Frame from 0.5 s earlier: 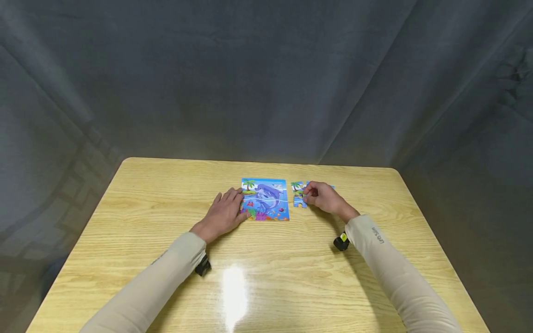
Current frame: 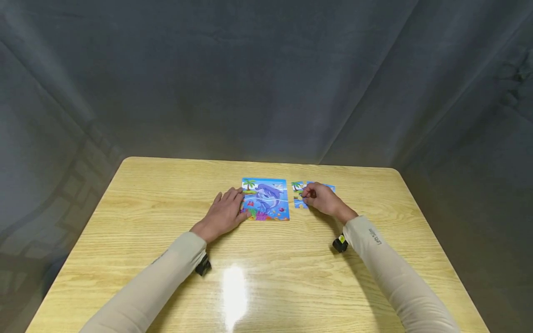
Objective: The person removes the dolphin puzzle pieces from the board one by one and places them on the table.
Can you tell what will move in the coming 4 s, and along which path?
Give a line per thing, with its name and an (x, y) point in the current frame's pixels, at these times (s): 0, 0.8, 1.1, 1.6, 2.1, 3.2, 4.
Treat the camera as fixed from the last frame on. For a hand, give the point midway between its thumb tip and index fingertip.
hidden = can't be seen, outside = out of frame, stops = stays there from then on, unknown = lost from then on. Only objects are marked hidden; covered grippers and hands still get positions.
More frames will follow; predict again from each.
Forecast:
right hand: (307, 201) (298, 198) (287, 198) (274, 201) (269, 200) (270, 199) (271, 193)

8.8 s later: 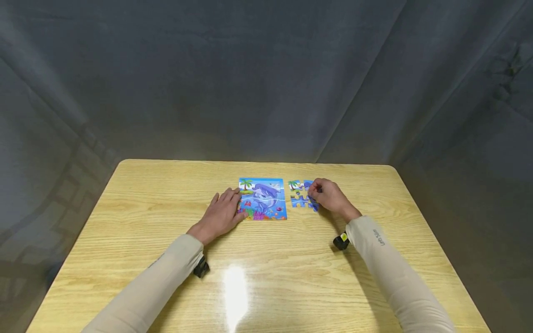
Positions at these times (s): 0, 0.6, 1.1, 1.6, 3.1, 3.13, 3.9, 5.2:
puzzle piece with dolphin back and water: (277, 199) (277, 199) (277, 199) (277, 199) (275, 198) (275, 198) (276, 197) (299, 193)
right hand: (314, 194) (297, 195) (284, 198) (279, 200) (281, 194) (281, 194) (285, 199) (307, 194)

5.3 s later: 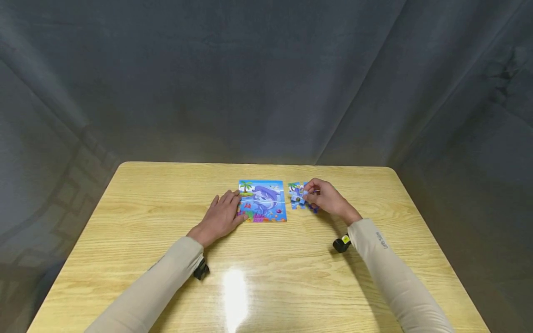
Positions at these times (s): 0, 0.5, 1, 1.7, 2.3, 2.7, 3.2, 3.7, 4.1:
puzzle piece with dolphin back and water: (298, 195) (308, 195) (319, 197) (328, 198) (330, 204) stops
right hand: (308, 195) (319, 193) (329, 193) (338, 197) (340, 202) (339, 202) (337, 202) (337, 202) (336, 198)

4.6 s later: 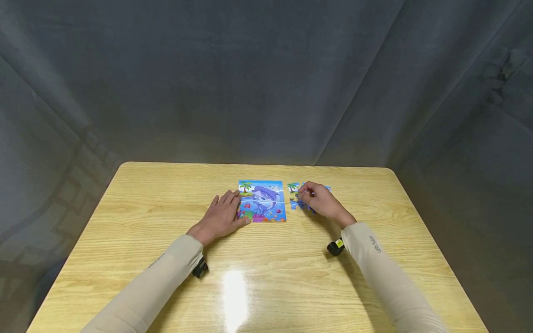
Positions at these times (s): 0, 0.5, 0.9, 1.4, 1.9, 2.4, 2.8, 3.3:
right hand: (303, 196) (270, 201) (256, 209) (252, 214) (251, 214) (253, 211) stops

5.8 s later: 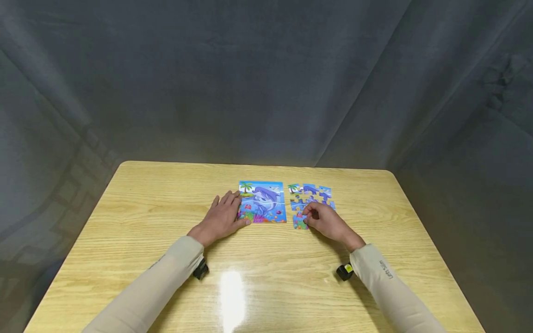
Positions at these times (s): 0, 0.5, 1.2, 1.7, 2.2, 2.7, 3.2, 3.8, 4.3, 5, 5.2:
puzzle piece with dolphin tail and pink coral: (262, 216) (262, 216) (262, 216) (262, 216) (262, 216) (262, 216) (262, 216) (261, 214) (262, 213) (278, 212) (282, 212)
right hand: (308, 220) (308, 219) (299, 216) (284, 214) (270, 216) (266, 215) (267, 215) (267, 212) (269, 208) (286, 207) (291, 207)

